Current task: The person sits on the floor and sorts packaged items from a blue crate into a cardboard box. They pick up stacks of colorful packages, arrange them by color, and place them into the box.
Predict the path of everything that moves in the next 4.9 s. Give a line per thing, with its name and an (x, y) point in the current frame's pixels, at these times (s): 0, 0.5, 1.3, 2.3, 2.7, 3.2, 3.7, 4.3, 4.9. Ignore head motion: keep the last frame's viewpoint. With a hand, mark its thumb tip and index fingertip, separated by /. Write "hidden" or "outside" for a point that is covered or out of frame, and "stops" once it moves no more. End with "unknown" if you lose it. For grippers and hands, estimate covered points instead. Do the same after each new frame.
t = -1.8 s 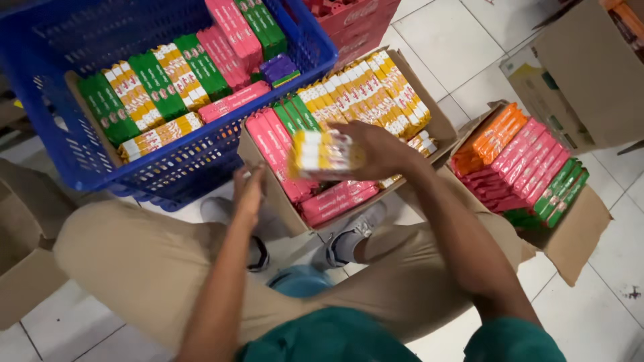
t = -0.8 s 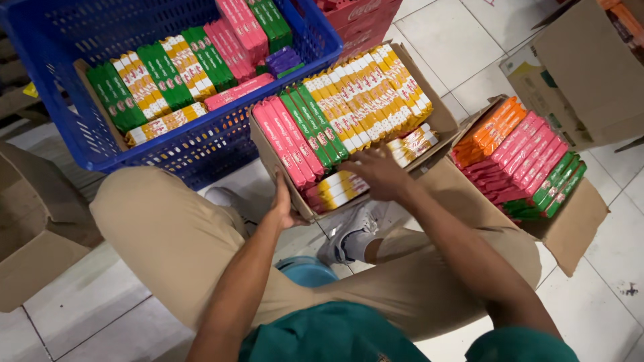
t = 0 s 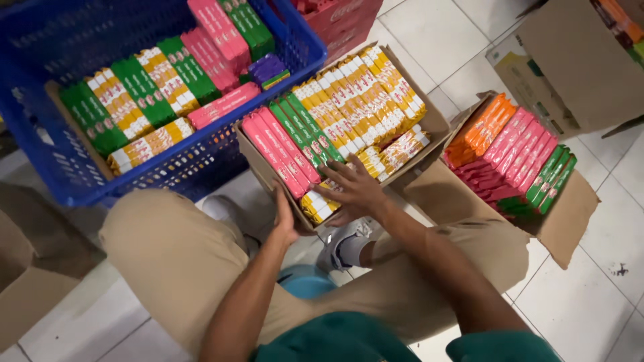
stack of yellow-white Tango wafer packs: (340, 188) (362, 169) stops
stack of pink Tango wafer packs: (218, 29) (218, 29) (218, 29) (204, 15) (205, 29) (308, 59) (455, 76) (445, 97) (434, 102)
left hand: (276, 164)/(297, 186) (307, 152)/(308, 169) (301, 145)/(287, 133) (239, 26)/(220, 21) (209, 20)/(176, 17) (305, 66)/(282, 23) (326, 154)/(329, 124) (330, 158)/(333, 128) (330, 159)/(332, 130)
right hand: (324, 228)/(309, 188) (346, 204)/(338, 159) (315, 146)/(317, 117) (280, 117)/(284, 89) (276, 111)/(280, 82) (318, 71)/(334, 40) (460, 64)/(499, 33) (446, 72)/(461, 63) (419, 85)/(440, 80)

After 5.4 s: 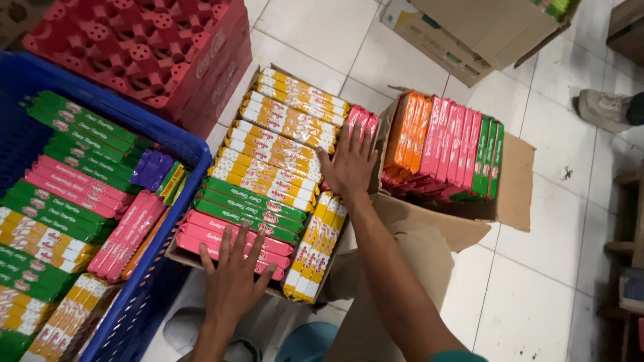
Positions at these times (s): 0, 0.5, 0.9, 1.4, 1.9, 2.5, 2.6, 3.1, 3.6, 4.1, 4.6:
stack of green Tango wafer packs: (85, 125) (85, 125) (85, 125) (85, 125) (76, 129) (67, 148) (44, 151) (168, 194) (272, 185) (211, 253) (211, 253)
left hand: (275, 267)/(262, 233) (276, 266)/(264, 232) (258, 266)/(249, 236) (128, 230)/(114, 219) (102, 123)/(52, 115) (55, 136)/outside (29, 140)/outside (168, 210)/(52, 169) (212, 264)/(196, 242) (195, 286)/(180, 278) (189, 305)/(170, 286)
right hand: (319, 147)/(348, 123) (288, 201)/(314, 168) (274, 204)/(278, 185) (192, 238)/(169, 199) (189, 251)/(173, 199) (190, 268)/(174, 193) (189, 271)/(172, 197) (209, 201)/(198, 159) (270, 216)/(272, 147) (219, 289)/(193, 236) (214, 288)/(192, 227)

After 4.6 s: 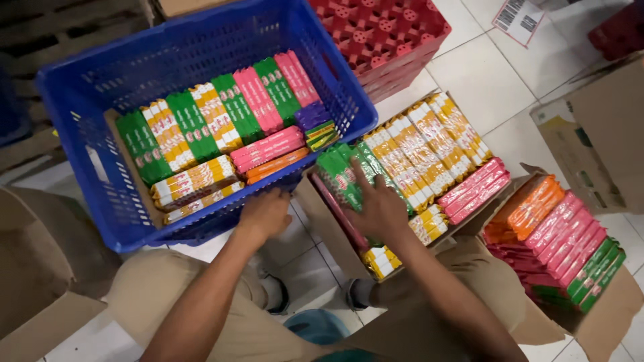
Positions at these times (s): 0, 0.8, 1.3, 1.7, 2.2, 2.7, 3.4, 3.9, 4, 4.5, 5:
stack of pink Tango wafer packs: (268, 149) (268, 149) (272, 150) (275, 145) (275, 143) (267, 143) (293, 101) (465, 131) (466, 142) (397, 155) (389, 160)
left hand: (291, 218)/(284, 198) (233, 157)/(237, 144) (254, 161)/(257, 148) (267, 162)/(267, 147) (266, 164)/(270, 132) (267, 156)/(267, 120) (277, 125)/(266, 86) (336, 181)/(331, 153) (314, 194)/(312, 174) (306, 213)/(301, 186) (314, 219)/(309, 185)
right hand: (341, 210)/(352, 160) (307, 234)/(306, 204) (309, 251)/(300, 221) (297, 245)/(294, 220) (294, 240)/(285, 220) (299, 245)/(288, 224) (332, 182)/(352, 129) (454, 155)/(501, 110) (452, 167)/(502, 118) (390, 188)/(396, 146) (359, 194)/(382, 149)

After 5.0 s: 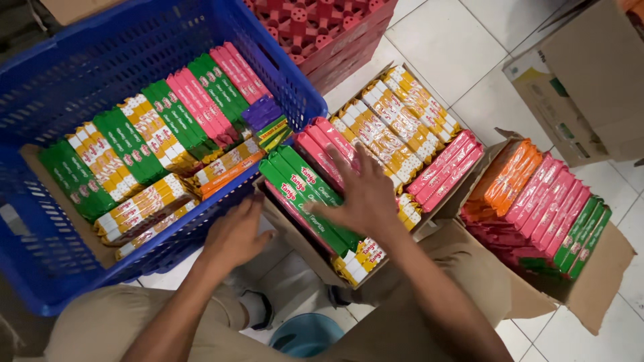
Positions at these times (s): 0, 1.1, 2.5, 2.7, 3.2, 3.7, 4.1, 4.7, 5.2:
stack of yellow-white Tango wafer packs: (142, 207) (142, 207) (144, 197) (128, 178) (151, 171) (437, 145) (439, 148) (433, 148) (433, 148)
left hand: (271, 235)/(261, 198) (200, 211)/(208, 196) (168, 197)/(161, 161) (141, 185)/(120, 136) (151, 211)/(106, 77) (423, 190)/(413, 62) (273, 211)/(287, 176) (205, 196)/(212, 173) (171, 201)/(177, 183)
right hand: (305, 209)/(328, 149) (295, 213)/(306, 158) (266, 287)/(267, 277) (259, 284)/(248, 261) (293, 221)/(327, 144) (448, 164)/(464, 106) (442, 135)/(448, 134) (369, 149)/(381, 127) (238, 271)/(232, 264)

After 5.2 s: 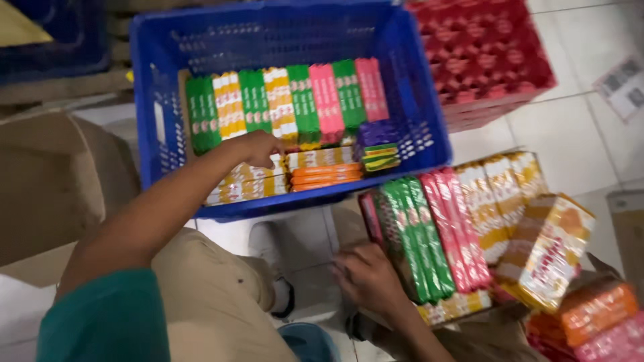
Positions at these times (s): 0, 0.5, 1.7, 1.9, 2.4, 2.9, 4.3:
stack of yellow-white Tango wafer packs: (245, 186) (247, 189) (240, 171) (247, 150) (328, 133) (520, 253) (578, 249)
left hand: (273, 170)/(283, 156) (271, 204)/(286, 172) (262, 177)/(286, 148) (263, 163)/(274, 124) (326, 153)/(295, 69) (537, 286)/(529, 155) (303, 154)/(310, 148)
right hand: (332, 267)/(332, 259) (329, 267)/(333, 264) (329, 267)/(331, 266) (328, 268)/(332, 268) (372, 248)/(379, 241) (483, 285)/(568, 223) (435, 225)/(444, 214)

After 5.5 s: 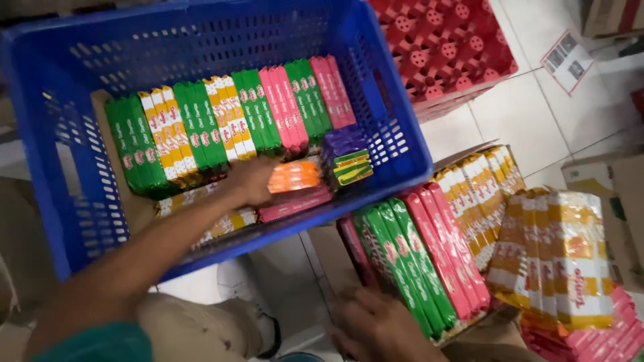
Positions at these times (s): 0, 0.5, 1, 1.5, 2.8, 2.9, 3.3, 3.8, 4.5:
stack of orange Tango wafer packs: (286, 178) (326, 147) (592, 273) (502, 228) (474, 230) stops
bundle of small purple packets: (345, 142) (345, 142) (345, 142) (345, 142) (349, 138) (349, 137) (350, 139) (352, 140) (396, 113)
left hand: (268, 197)/(283, 164) (297, 186)/(292, 122) (580, 361)/(512, 215) (373, 260)/(346, 192) (333, 154)/(339, 135) (344, 145)/(351, 119) (352, 151)/(359, 127) (357, 148)/(358, 141) (387, 142)/(406, 100)
right hand: (332, 330)/(335, 310) (390, 327)/(395, 288) (568, 289)/(603, 224) (508, 237)/(519, 200) (384, 264)/(395, 215) (380, 260)/(392, 214) (382, 254)/(395, 212) (380, 251)/(393, 210) (392, 257)/(409, 207)

